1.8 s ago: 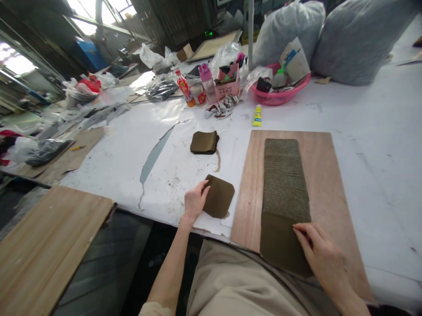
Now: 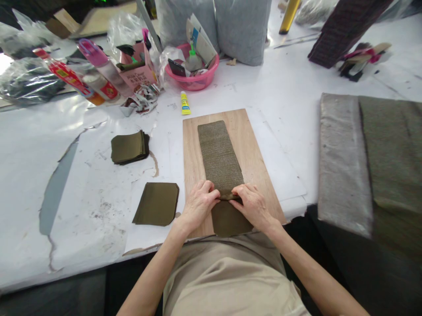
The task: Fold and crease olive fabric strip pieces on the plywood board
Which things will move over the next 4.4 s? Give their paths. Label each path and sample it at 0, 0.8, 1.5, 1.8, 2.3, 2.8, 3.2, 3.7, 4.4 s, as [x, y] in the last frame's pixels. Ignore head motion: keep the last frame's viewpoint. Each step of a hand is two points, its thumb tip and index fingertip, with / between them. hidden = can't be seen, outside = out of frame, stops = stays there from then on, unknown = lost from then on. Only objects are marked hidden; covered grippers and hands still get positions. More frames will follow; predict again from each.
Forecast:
olive fabric piece with clipped corners: [231, 216] [235, 211] [231, 208] [230, 207] [230, 206] [230, 206] [231, 205] [232, 205] [235, 207]
left hand: [218, 199]/[218, 200] [219, 199]/[217, 199] [214, 196]/[214, 194] [212, 196]/[215, 196] [209, 200]/[215, 196] [208, 201]/[216, 195] [208, 201]/[215, 195] [209, 201]/[216, 195] [213, 204]/[221, 193]
right hand: [234, 199]/[231, 195] [246, 193]/[251, 188] [226, 197]/[222, 192] [229, 196]/[221, 191] [228, 197]/[221, 193] stops

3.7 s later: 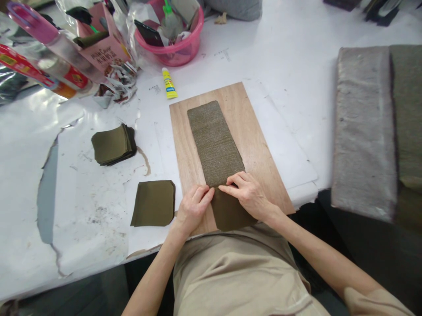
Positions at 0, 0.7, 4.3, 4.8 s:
right hand: [228, 190]/[220, 188] [227, 189]/[220, 188] [238, 184]/[243, 186] unknown

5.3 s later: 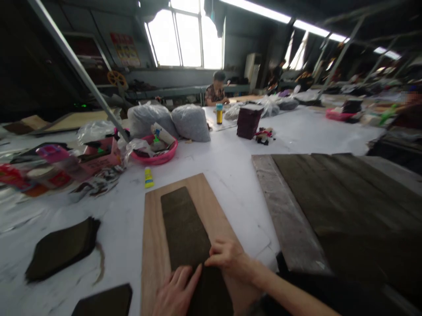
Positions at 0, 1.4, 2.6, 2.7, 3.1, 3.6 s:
olive fabric piece with clipped corners: [212, 292] [208, 300] stops
left hand: [191, 279]/[203, 264] [191, 288]/[204, 265] [195, 287]/[207, 262] [194, 289]/[207, 262] [194, 295]/[209, 261] [187, 294]/[198, 270]
right hand: [210, 261]/[208, 265] [215, 261]/[209, 261] [216, 263]/[213, 263] [217, 264]/[213, 263] [219, 263]/[213, 262] [220, 269]/[209, 260]

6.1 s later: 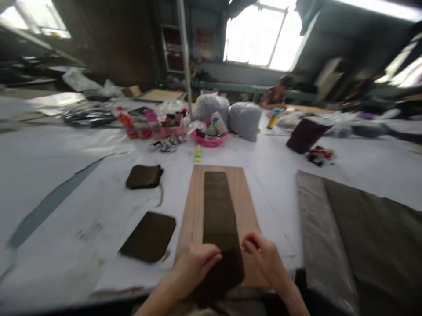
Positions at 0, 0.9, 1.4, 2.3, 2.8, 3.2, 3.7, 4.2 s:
olive fabric piece with clipped corners: [218, 275] [159, 236] [154, 238] [150, 238] stops
left hand: [219, 258]/[220, 265] [142, 228]/[144, 221] [142, 228]/[140, 222] [212, 242]/[214, 228] [214, 242]/[212, 241] [213, 240]/[213, 236] [208, 238]/[211, 238] [205, 241]/[212, 237]
right hand: [248, 243]/[245, 250] [228, 247]/[231, 252] [228, 248]/[228, 246] [224, 243]/[222, 246] [239, 240]/[241, 239] [222, 239]/[219, 238] stops

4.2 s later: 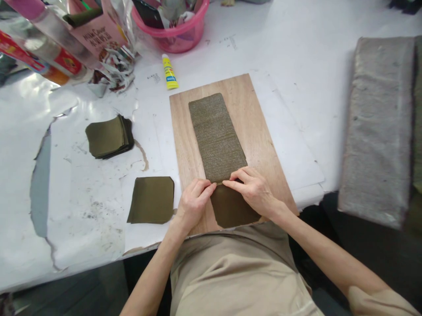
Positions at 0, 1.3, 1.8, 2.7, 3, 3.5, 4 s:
olive fabric piece with clipped corners: [233, 205] [238, 207] [240, 205] [243, 205] [244, 205] stops
left hand: [210, 192]/[218, 185] [217, 195]/[225, 182] [217, 194]/[224, 182] [220, 197]/[232, 181] [221, 196]/[235, 180] [225, 196]/[239, 180] [227, 193]/[242, 180]
right hand: [232, 185]/[224, 183] [232, 183]/[224, 183] [238, 183]/[232, 181] [247, 182]/[238, 179] [253, 179]/[245, 179] [255, 180]/[246, 179] [256, 180]/[251, 179]

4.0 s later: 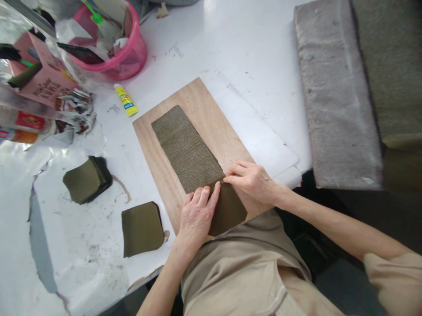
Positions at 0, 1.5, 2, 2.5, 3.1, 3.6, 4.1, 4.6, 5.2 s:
olive fabric piece with clipped corners: [227, 209] [218, 207] [218, 209] [219, 215] [211, 219] [145, 240] [145, 225] [120, 243] [146, 223]
left hand: [208, 201]/[219, 184] [196, 210]/[192, 199] [196, 211]/[193, 210] [200, 208]/[196, 198] [185, 216]/[181, 206] [116, 236]/[129, 226] [116, 230]/[118, 221] [83, 251]/[91, 234] [118, 227]/[120, 218]
right hand: [231, 181]/[226, 181] [235, 183]/[226, 179] [220, 188]/[220, 184] [219, 197]/[221, 198] [221, 200]/[220, 201] [217, 202]/[219, 191] [213, 200]/[216, 197] stops

